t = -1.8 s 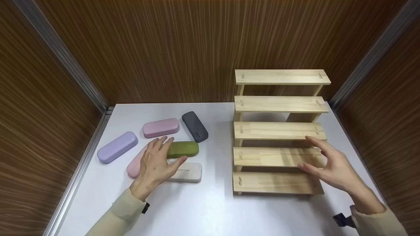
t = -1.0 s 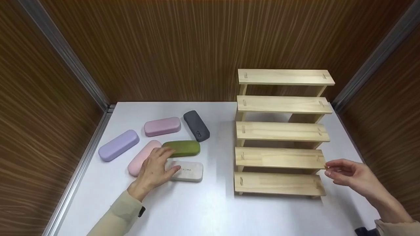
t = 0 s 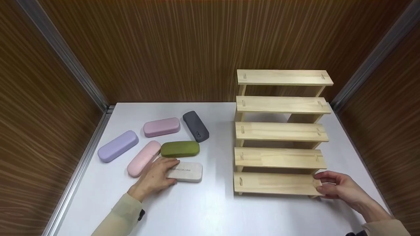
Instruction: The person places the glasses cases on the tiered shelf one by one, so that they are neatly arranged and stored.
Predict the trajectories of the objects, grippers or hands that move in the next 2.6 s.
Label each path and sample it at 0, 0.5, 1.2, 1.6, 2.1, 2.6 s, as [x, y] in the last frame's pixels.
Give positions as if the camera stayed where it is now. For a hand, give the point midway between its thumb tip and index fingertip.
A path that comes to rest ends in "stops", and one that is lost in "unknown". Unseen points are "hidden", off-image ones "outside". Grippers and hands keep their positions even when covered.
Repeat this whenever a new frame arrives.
white glasses case: [182, 172] [182, 171] [189, 160] [196, 145] [209, 123] [230, 106]
left hand: [181, 169] [181, 169] [188, 160] [194, 145] [206, 124] [226, 106]

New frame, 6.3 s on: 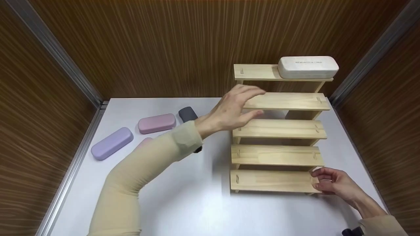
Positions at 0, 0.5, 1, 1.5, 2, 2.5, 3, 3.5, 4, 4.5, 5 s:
olive green glasses case: hidden [180, 147] [180, 147] [180, 147] [177, 147] [178, 149] [178, 148] [178, 148] [177, 143] [181, 134] [188, 120]
left hand: [268, 100] [234, 115] [196, 131] [177, 144] [176, 147] [175, 150] [176, 150] [175, 148] [174, 143] [177, 134] [183, 121]

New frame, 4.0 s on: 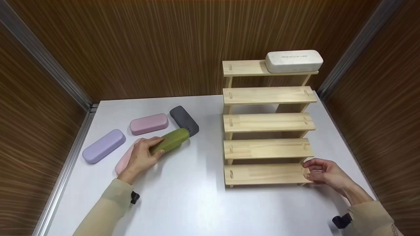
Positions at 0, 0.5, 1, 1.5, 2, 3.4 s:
olive green glasses case: [169, 142] [173, 131] [179, 117] [193, 99] [213, 80] [243, 61]
left hand: [167, 143] [170, 133] [175, 119] [187, 101] [207, 81] [236, 62]

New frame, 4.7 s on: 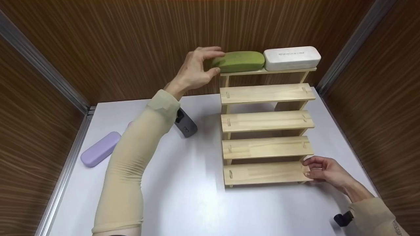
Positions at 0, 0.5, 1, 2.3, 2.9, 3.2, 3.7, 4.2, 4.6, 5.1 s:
light pink glasses case: [126, 162] [126, 162] [126, 162] [126, 162] [129, 157] [129, 159] [130, 158] [132, 158] [132, 156] [143, 148]
left hand: [226, 61] [207, 79] [183, 103] [147, 156] [132, 162] [130, 163] [129, 162] [132, 160] [135, 157] [148, 147]

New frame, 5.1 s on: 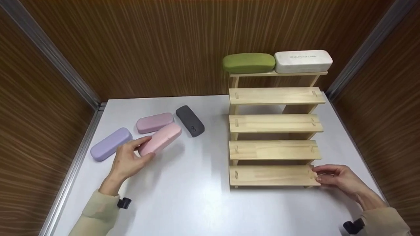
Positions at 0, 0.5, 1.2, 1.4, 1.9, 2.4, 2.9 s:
light pink glasses case: [160, 140] [177, 133] [203, 118] [211, 114] [238, 111] [267, 103] [287, 90]
left hand: [156, 144] [171, 135] [197, 121] [206, 116] [232, 110] [260, 102] [280, 89]

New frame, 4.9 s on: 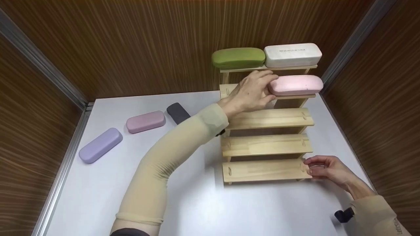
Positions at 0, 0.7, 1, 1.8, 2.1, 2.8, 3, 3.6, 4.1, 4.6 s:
lavender glasses case: [100, 146] [100, 146] [100, 146] [100, 146] [100, 146] [100, 145] [100, 145] [101, 144] [103, 142] [107, 133]
left hand: [280, 86] [236, 102] [213, 105] [146, 119] [123, 126] [100, 146] [98, 148] [97, 149] [100, 147] [104, 137]

